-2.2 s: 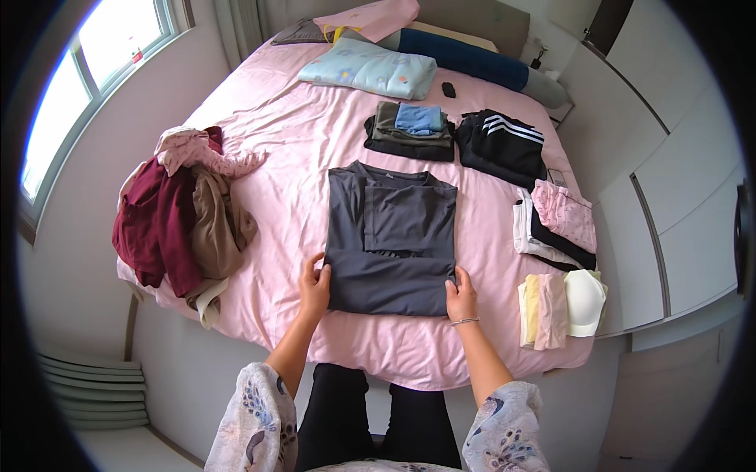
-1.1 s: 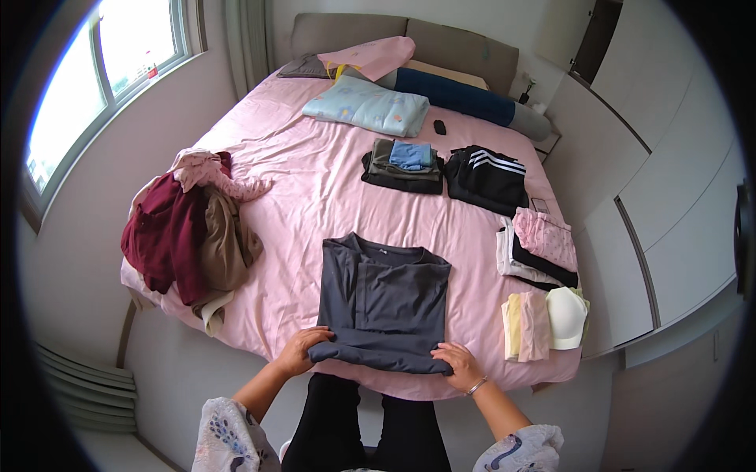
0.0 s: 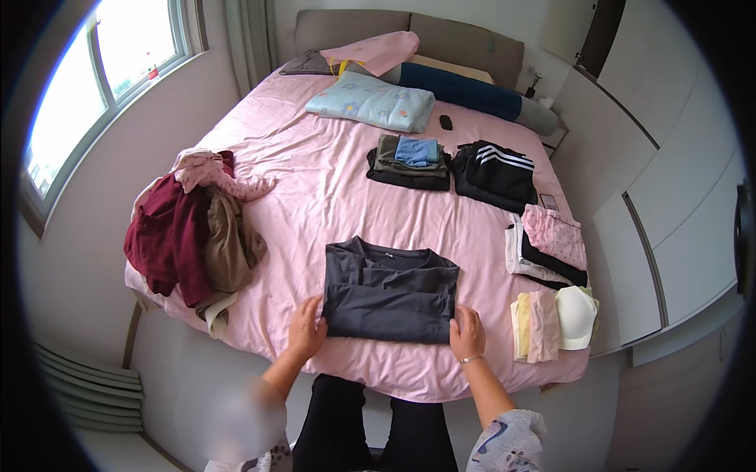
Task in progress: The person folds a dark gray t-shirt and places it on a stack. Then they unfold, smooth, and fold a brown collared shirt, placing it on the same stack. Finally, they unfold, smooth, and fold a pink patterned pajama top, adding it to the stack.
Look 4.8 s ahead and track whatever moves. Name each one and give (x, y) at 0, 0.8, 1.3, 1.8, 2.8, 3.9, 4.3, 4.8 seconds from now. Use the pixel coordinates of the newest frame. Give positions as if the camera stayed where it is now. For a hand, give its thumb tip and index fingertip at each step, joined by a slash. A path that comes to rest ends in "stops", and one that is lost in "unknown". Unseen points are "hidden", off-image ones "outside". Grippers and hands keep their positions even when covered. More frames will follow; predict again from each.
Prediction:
dark gray t-shirt: (390, 295) (391, 278) (389, 278) (392, 277) (548, 240) (559, 233) stops
brown shirt with white collar: (232, 251) (232, 251) (232, 251) (232, 251) (232, 251) (232, 251) (232, 251) (273, 282)
left hand: (323, 321)/(325, 299) (331, 271)/(335, 274) (329, 270)/(323, 267) (335, 264)/(330, 270) (512, 229)/(506, 234) (370, 336)/(362, 315) (267, 275)/(239, 257) (338, 293)/(337, 301)
right hand: (451, 324)/(457, 307) (454, 279)/(451, 286) (441, 282)/(452, 281) (439, 275)/(442, 284) (575, 256)/(578, 263) (457, 342)/(469, 323) stops

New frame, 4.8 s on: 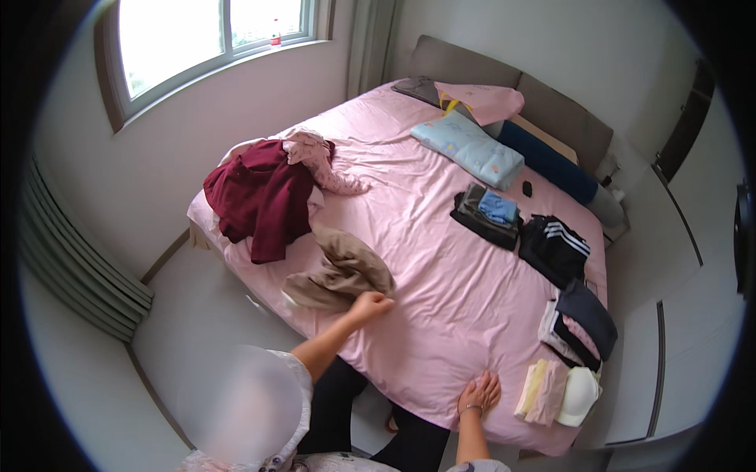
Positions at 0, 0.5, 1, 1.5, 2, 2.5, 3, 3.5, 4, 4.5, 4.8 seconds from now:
brown shirt with white collar: (343, 273) (407, 317) (397, 315) (420, 354) (424, 354) (433, 322) (395, 361) (400, 358) (389, 359) (390, 352) (388, 352)
left hand: (393, 302)/(388, 310) (388, 345)/(387, 320) (346, 327)/(356, 325) (398, 345)/(395, 329) (390, 350)/(391, 346) (327, 275)/(339, 262) (337, 315)/(342, 302) (361, 321)/(365, 314) (329, 325)/(326, 322) (344, 320)/(350, 316) (352, 295)/(353, 293)
right hand: (472, 384)/(489, 373) (456, 397)/(474, 384) (419, 355)/(419, 352) (487, 380)/(481, 381) (494, 376)/(489, 379) (567, 360)/(564, 346) (488, 383)/(485, 383) (471, 370)/(470, 367) (459, 373)/(463, 371) (461, 354)/(462, 348) (458, 338)/(461, 336)

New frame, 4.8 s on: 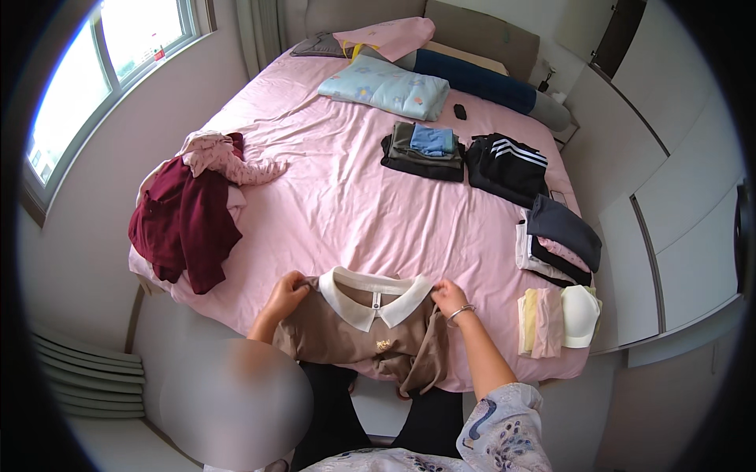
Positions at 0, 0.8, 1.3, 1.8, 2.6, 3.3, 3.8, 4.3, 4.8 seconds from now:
brown shirt with white collar: (364, 336) (370, 340) (374, 343) (370, 346) (377, 402) (406, 264) (401, 268) (400, 264) (405, 277)
left hand: (306, 288)/(307, 285) (304, 304)/(307, 303) (297, 313)/(301, 305) (290, 305)/(295, 299) (249, 383)/(249, 387) (342, 156)/(331, 146) (353, 246)/(349, 228) (333, 330)/(333, 310) (302, 335)/(303, 331)
right hand: (433, 293)/(436, 290) (471, 317)/(466, 313) (484, 320)/(476, 312) (489, 315)/(485, 307) (527, 370)/(519, 367) (510, 174)/(515, 174) (472, 275)/(480, 263) (435, 345)/(460, 326) (495, 360)/(487, 354)

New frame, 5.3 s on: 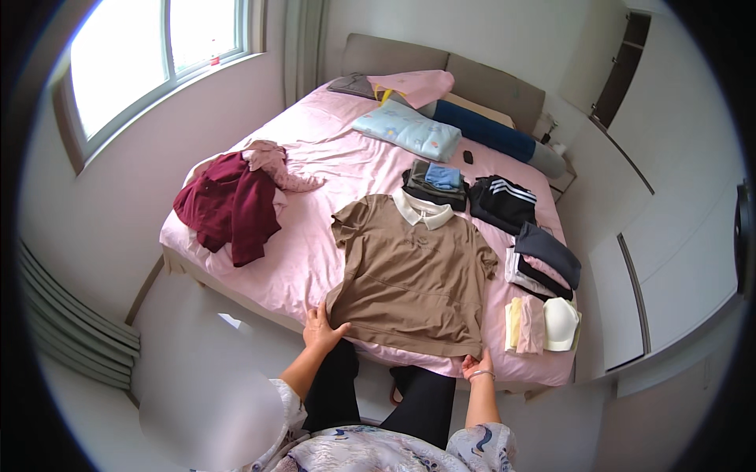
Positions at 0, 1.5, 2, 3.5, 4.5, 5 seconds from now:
left hand: (344, 323)/(322, 303) (314, 210)/(313, 212) (320, 282)/(324, 289) (288, 314)/(283, 306) (322, 282)/(317, 268) (322, 282)/(317, 267)
right hand: (486, 346)/(474, 350) (481, 341)/(489, 334) (493, 344)/(493, 354) (473, 362)/(472, 364) (473, 274)/(477, 281) (468, 268)/(473, 269)

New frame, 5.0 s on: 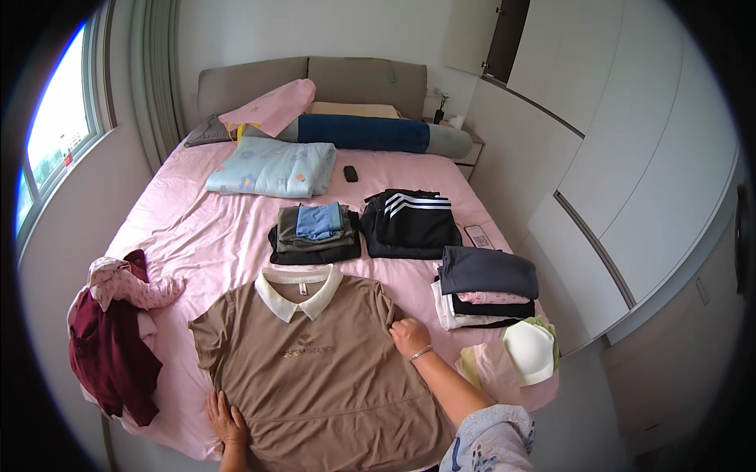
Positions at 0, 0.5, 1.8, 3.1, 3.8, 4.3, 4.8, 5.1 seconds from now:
right hand: (393, 329)/(399, 329) (396, 341)/(396, 340) (444, 296)/(440, 291) (421, 294)/(419, 303) (426, 323)/(431, 326) (429, 336)/(438, 323) (447, 341)/(451, 329) (423, 346)/(422, 331)

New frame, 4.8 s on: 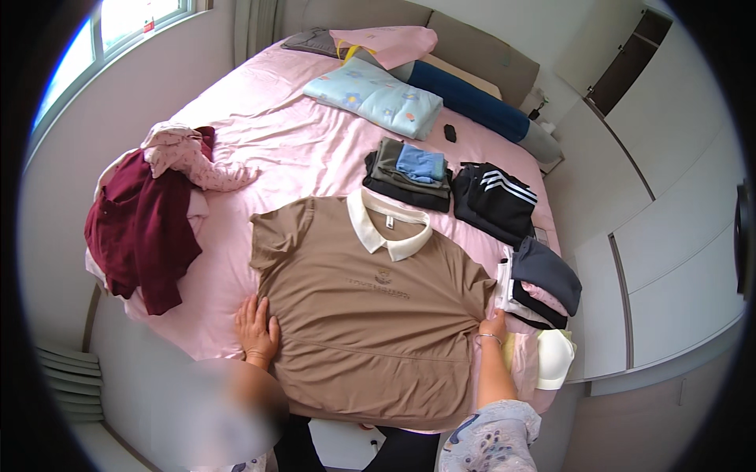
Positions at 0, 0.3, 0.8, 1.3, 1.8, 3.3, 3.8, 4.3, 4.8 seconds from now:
brown shirt with white collar: (372, 312) (368, 315) (365, 313) (365, 323) (350, 316) (359, 323) (361, 323) (365, 315) (367, 317)
left hand: (273, 320)/(263, 300) (274, 319)/(263, 299) (244, 358)/(244, 349) (217, 356)/(223, 349) (217, 373)/(219, 370) (260, 303)/(260, 297) (326, 211)/(327, 206) (327, 200)/(326, 200) (329, 264)/(331, 238)
right hand: (488, 321)/(495, 311) (472, 317)/(477, 302) (465, 385)/(460, 387) (458, 413)/(451, 417) (463, 339)/(457, 344) (474, 271)/(475, 272) (448, 268)/(450, 268) (461, 249)/(461, 249) (435, 292)/(435, 276)

